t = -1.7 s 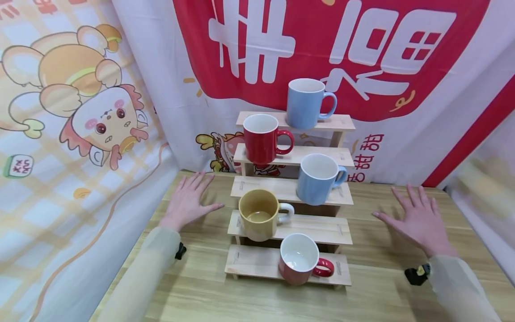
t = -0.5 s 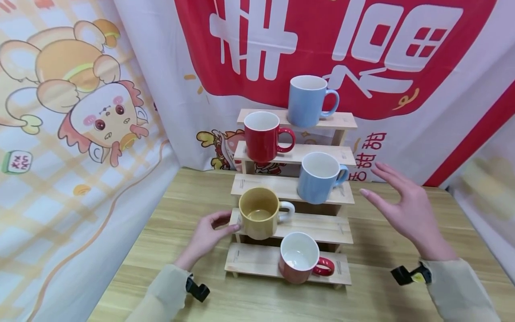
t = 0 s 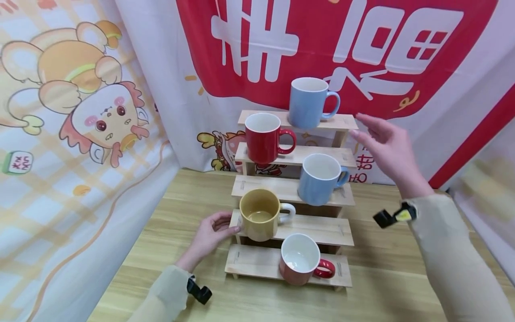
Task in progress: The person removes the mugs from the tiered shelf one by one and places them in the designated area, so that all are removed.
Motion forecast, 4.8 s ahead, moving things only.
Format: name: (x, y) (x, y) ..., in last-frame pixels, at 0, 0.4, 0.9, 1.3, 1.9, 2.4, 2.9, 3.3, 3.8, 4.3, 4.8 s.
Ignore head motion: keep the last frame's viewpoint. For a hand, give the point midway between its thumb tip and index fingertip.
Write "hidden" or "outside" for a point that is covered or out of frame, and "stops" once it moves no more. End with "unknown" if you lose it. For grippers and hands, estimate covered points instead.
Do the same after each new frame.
light blue mug: (308, 103) (308, 103) (308, 103) (308, 103) (309, 102) (319, 103) (378, 104) (420, 122) (403, 161) (384, 185) (373, 193)
right hand: (350, 122) (333, 91) (326, 89) (324, 92) (325, 95) (338, 98) (404, 100) (444, 124) (422, 163) (397, 187) (384, 195)

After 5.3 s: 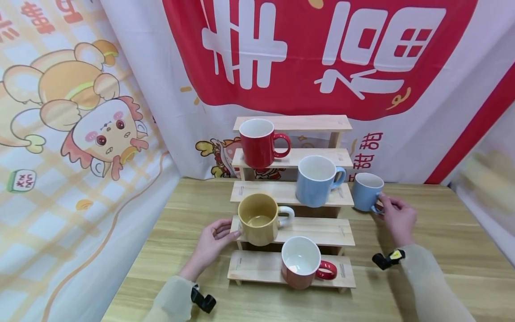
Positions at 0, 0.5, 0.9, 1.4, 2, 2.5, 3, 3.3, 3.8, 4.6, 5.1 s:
tall red mug: (257, 143) (257, 143) (257, 143) (257, 143) (257, 143) (257, 143) (257, 143) (257, 143) (258, 143) (277, 113) (336, 109)
right hand: (376, 195) (372, 200) (374, 200) (387, 163) (333, 133) (287, 131) (272, 137) (270, 139) (271, 139) (296, 111) (358, 107)

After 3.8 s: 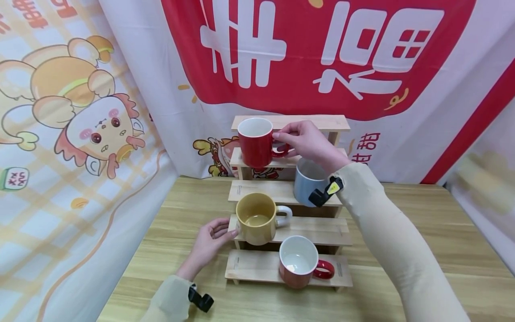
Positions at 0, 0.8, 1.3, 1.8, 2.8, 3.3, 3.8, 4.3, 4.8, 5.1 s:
tall red mug: (256, 142) (276, 113) (335, 109) (399, 121) (434, 162) (411, 185) (395, 196) stops
right hand: (269, 139) (295, 110) (357, 107) (422, 122) (450, 167) (421, 191) (402, 203) stops

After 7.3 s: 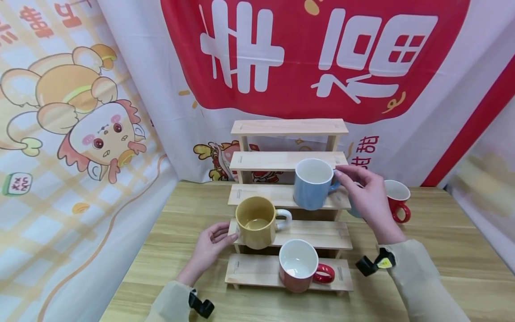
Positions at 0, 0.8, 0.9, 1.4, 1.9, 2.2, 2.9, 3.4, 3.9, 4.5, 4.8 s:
light blue mug: (313, 184) (313, 186) (312, 186) (313, 186) (313, 186) (314, 185) (318, 182) (330, 179) (376, 176) (436, 186) (444, 186)
right hand: (333, 168) (331, 172) (330, 173) (328, 175) (327, 176) (328, 177) (335, 181) (348, 182) (399, 180) (460, 192) unknown

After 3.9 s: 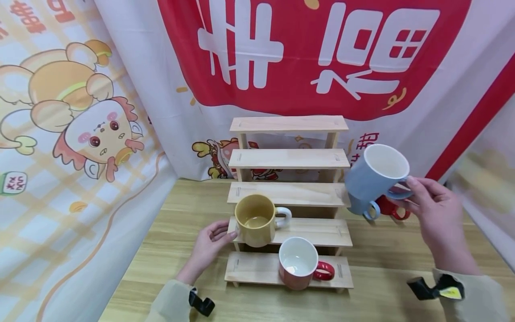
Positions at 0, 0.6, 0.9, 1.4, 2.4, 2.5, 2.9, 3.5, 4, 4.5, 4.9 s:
light blue mug: (377, 174) (436, 183) (445, 184) (456, 184) (424, 197) stops
right hand: (400, 178) (461, 190) unknown

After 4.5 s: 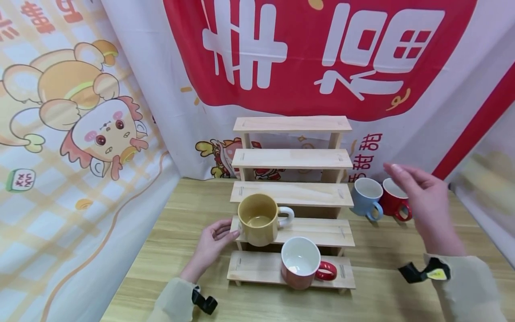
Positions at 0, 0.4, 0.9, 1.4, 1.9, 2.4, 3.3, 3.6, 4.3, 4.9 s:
yellow mug with white handle: (258, 220) (258, 220) (258, 220) (258, 220) (258, 220) (258, 220) (259, 220) (261, 217) (286, 198) (342, 186)
right hand: (387, 166) (334, 187) (298, 207) (283, 209) (274, 208) (276, 210) (279, 212) (281, 210) (308, 196) (366, 190)

